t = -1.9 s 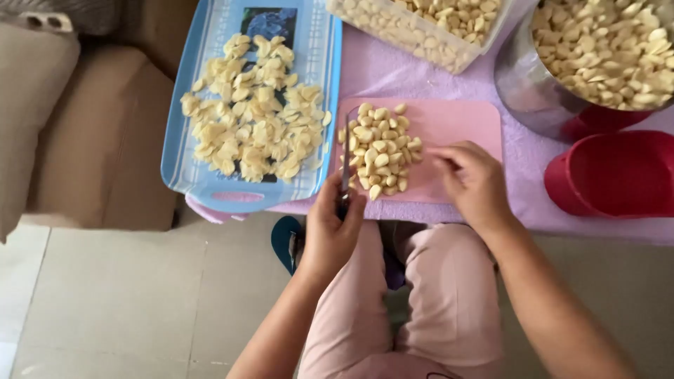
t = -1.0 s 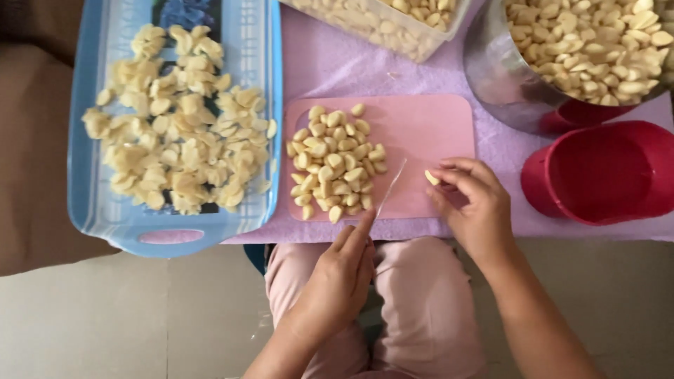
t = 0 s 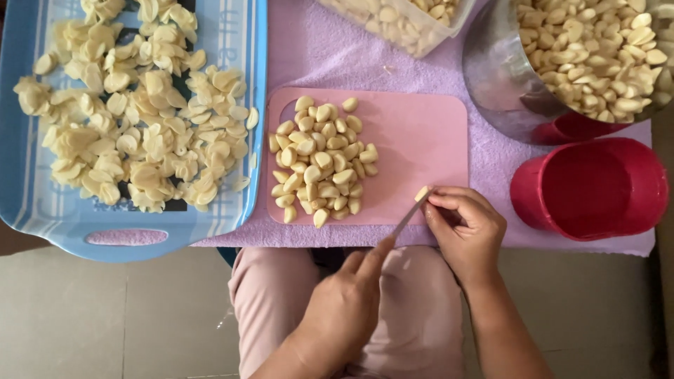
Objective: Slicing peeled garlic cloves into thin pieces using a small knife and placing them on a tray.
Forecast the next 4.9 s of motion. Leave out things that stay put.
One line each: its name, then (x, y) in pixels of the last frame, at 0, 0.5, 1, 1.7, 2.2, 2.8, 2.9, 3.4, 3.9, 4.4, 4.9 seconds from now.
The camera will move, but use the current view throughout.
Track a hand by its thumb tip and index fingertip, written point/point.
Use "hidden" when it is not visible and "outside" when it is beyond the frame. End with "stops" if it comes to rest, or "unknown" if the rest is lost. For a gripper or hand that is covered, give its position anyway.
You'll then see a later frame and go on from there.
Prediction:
small paring knife: (404, 221) (404, 219) (407, 214) (411, 211) (412, 208) (396, 203) (391, 200) (395, 216) (396, 214) (400, 209) (403, 201)
peeled garlic clove: (422, 194) (420, 194) (420, 193) (423, 193) (425, 195) (410, 193) stops
left hand: (373, 279)/(388, 238) (361, 289)/(384, 239) (365, 277)/(390, 231) (367, 274)/(393, 225) (373, 271)/(396, 223) (357, 271)/(381, 221) (355, 267)/(377, 217) (356, 287)/(378, 232) (359, 284)/(380, 230) (362, 275)/(384, 224) (369, 265)/(391, 215)
right hand: (427, 201)/(431, 199) (424, 201)/(428, 201) (424, 202)/(429, 199) (426, 201)/(431, 198) (425, 201)/(429, 199) (410, 200)/(416, 195) stops

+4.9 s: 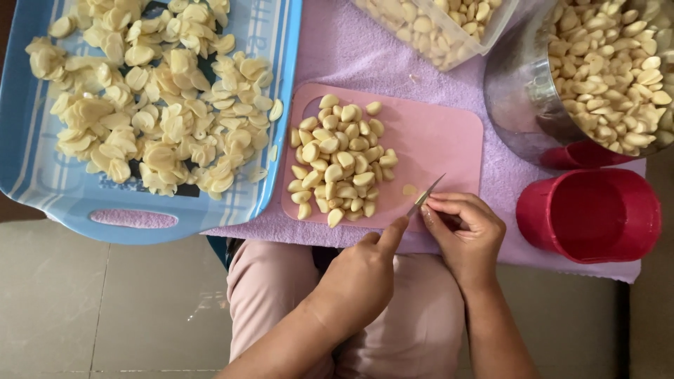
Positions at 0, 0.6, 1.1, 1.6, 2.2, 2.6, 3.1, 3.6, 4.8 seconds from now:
small paring knife: (415, 206) (410, 210) (403, 221) (408, 217) (420, 202) (406, 212) (407, 216) (404, 221) (410, 216)
left hand: (376, 267)/(401, 219) (365, 275)/(391, 226) (356, 285)/(384, 236) (359, 277)/(389, 228) (373, 259)/(404, 213) (360, 273)/(390, 225) (360, 275)/(389, 227) (357, 281)/(387, 234) (363, 277)/(392, 228)

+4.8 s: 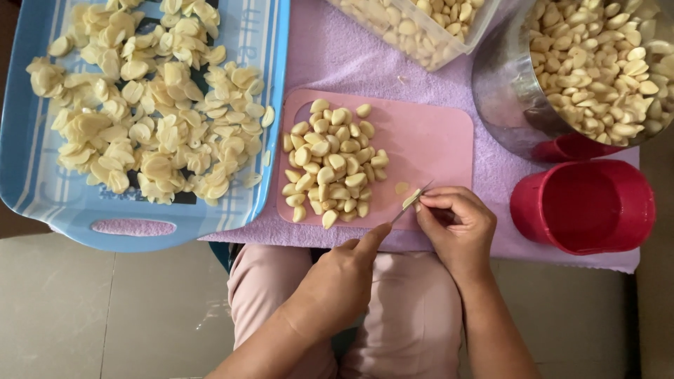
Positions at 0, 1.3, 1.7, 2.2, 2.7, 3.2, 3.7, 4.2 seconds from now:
left hand: (356, 274)/(384, 225) (360, 263)/(386, 212) (356, 277)/(383, 228) (354, 279)/(383, 230) (363, 271)/(391, 224) (362, 267)/(390, 222) (366, 260)/(394, 215) (356, 276)/(384, 227)

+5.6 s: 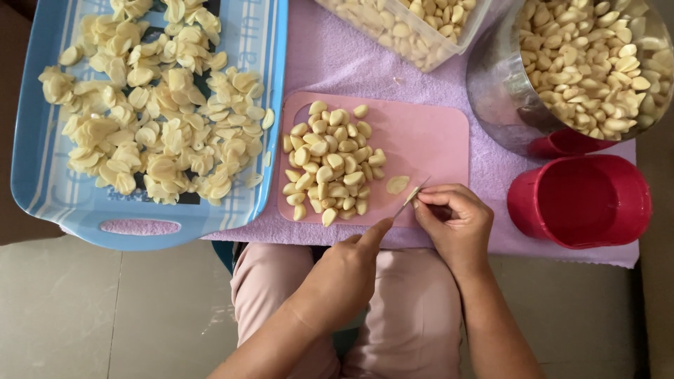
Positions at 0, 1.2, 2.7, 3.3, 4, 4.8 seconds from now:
small paring knife: (401, 208) (397, 216) (395, 209) (392, 213) (388, 218) (385, 226)
peeled garlic clove: (413, 195) (414, 195) (419, 194) (455, 88) hidden hidden
peeled garlic clove: hidden hidden hidden hidden (395, 153) (414, 204)
left hand: (361, 266)/(387, 219) (365, 262)/(380, 228) (376, 239)/(391, 215) (366, 243)/(388, 221) (364, 245)/(383, 224) (362, 258)/(378, 230)
right hand: (417, 199)/(420, 199) (416, 201)/(420, 199) (424, 203)/(430, 195) (468, 95)/(475, 90) (390, 163)/(388, 138) (418, 211)/(414, 199)

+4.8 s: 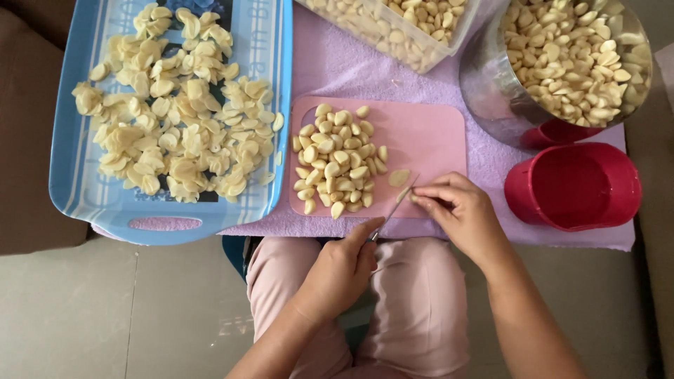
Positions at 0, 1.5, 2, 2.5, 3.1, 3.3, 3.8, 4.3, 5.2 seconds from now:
small paring knife: (388, 217) (398, 216) (398, 215) (398, 216) (397, 218) (398, 215) (400, 213) (403, 208) (399, 215)
left hand: (367, 247)/(381, 221) (374, 261)/(385, 231) (374, 262)/(386, 231) (373, 258)/(386, 229) (371, 260)/(383, 232) (373, 256)/(384, 230) (375, 255)/(387, 229) (380, 249)/(391, 223) (368, 263)/(384, 232)

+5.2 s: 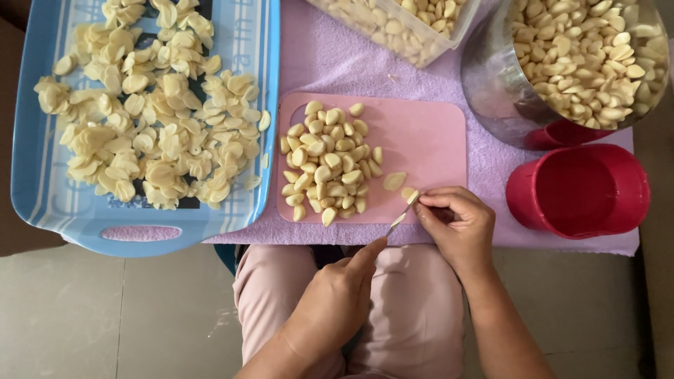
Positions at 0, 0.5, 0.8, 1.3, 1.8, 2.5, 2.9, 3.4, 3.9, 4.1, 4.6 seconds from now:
small paring knife: (398, 222) (402, 213) (406, 205) (403, 206) (399, 222) (405, 210) (403, 210) (401, 220) (401, 221) (403, 216) (410, 206)
left hand: (366, 272)/(382, 240) (374, 261)/(388, 230) (383, 253)/(392, 221) (380, 247)/(390, 222) (369, 273)/(382, 240) (378, 256)/(389, 226) (368, 266)/(386, 227) (373, 266)/(386, 236) (374, 266)/(387, 236) (374, 264)/(388, 233) (385, 252)/(396, 221)

